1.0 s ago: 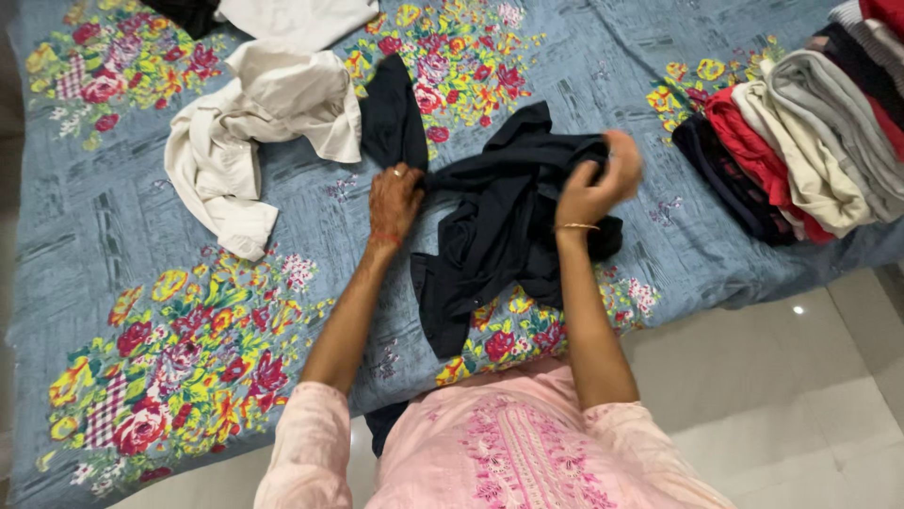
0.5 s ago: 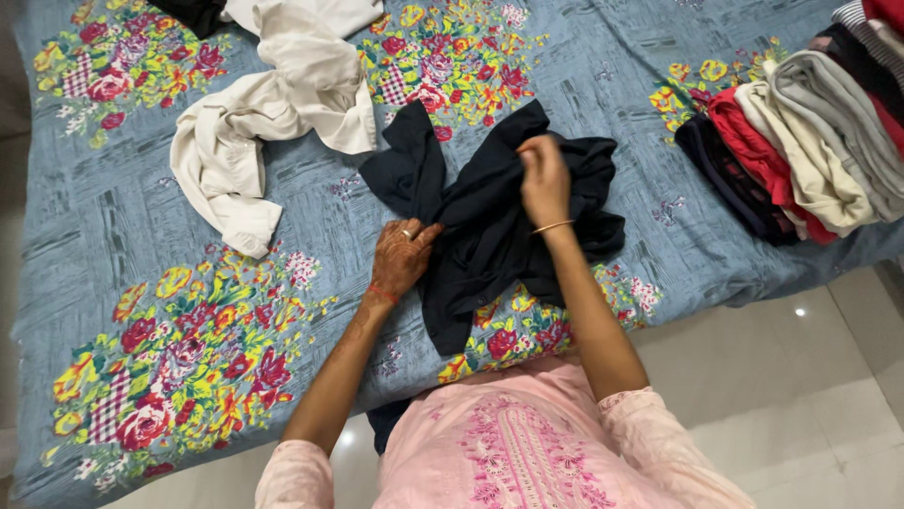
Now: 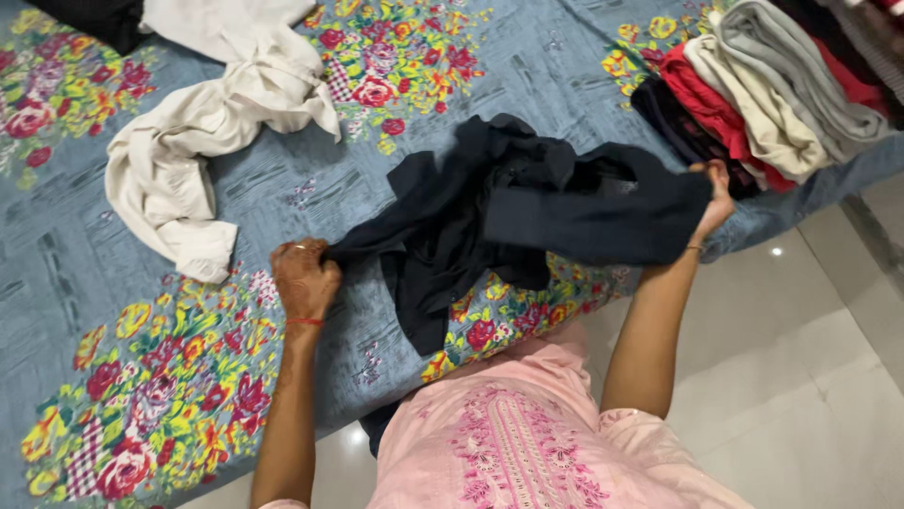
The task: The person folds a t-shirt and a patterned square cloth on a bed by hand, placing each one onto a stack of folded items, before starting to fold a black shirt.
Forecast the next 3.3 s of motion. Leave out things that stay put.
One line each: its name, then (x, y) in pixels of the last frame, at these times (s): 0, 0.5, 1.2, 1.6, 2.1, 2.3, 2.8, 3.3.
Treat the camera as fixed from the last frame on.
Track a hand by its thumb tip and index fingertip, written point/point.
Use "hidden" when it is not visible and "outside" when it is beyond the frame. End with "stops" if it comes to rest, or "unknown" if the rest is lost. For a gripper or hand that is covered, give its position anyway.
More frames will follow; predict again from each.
black shirt: (487, 205) (489, 205) (470, 177) (441, 109) (440, 115) (446, 115) (468, 119) (475, 172)
left hand: (330, 259)/(331, 245) (438, 148)/(405, 131) (357, 100)/(358, 85) (430, 146)/(379, 92) (347, 201)/(348, 184) (344, 212)/(352, 193) (355, 207)/(342, 196) (380, 264)/(344, 238)
right hand: (715, 165)/(711, 160) (577, 162)/(606, 152) (554, 93)/(545, 80) (509, 170)/(512, 113) (615, 156)/(618, 128) (524, 242)/(537, 196) (657, 195)/(661, 188) (549, 282)/(544, 248)

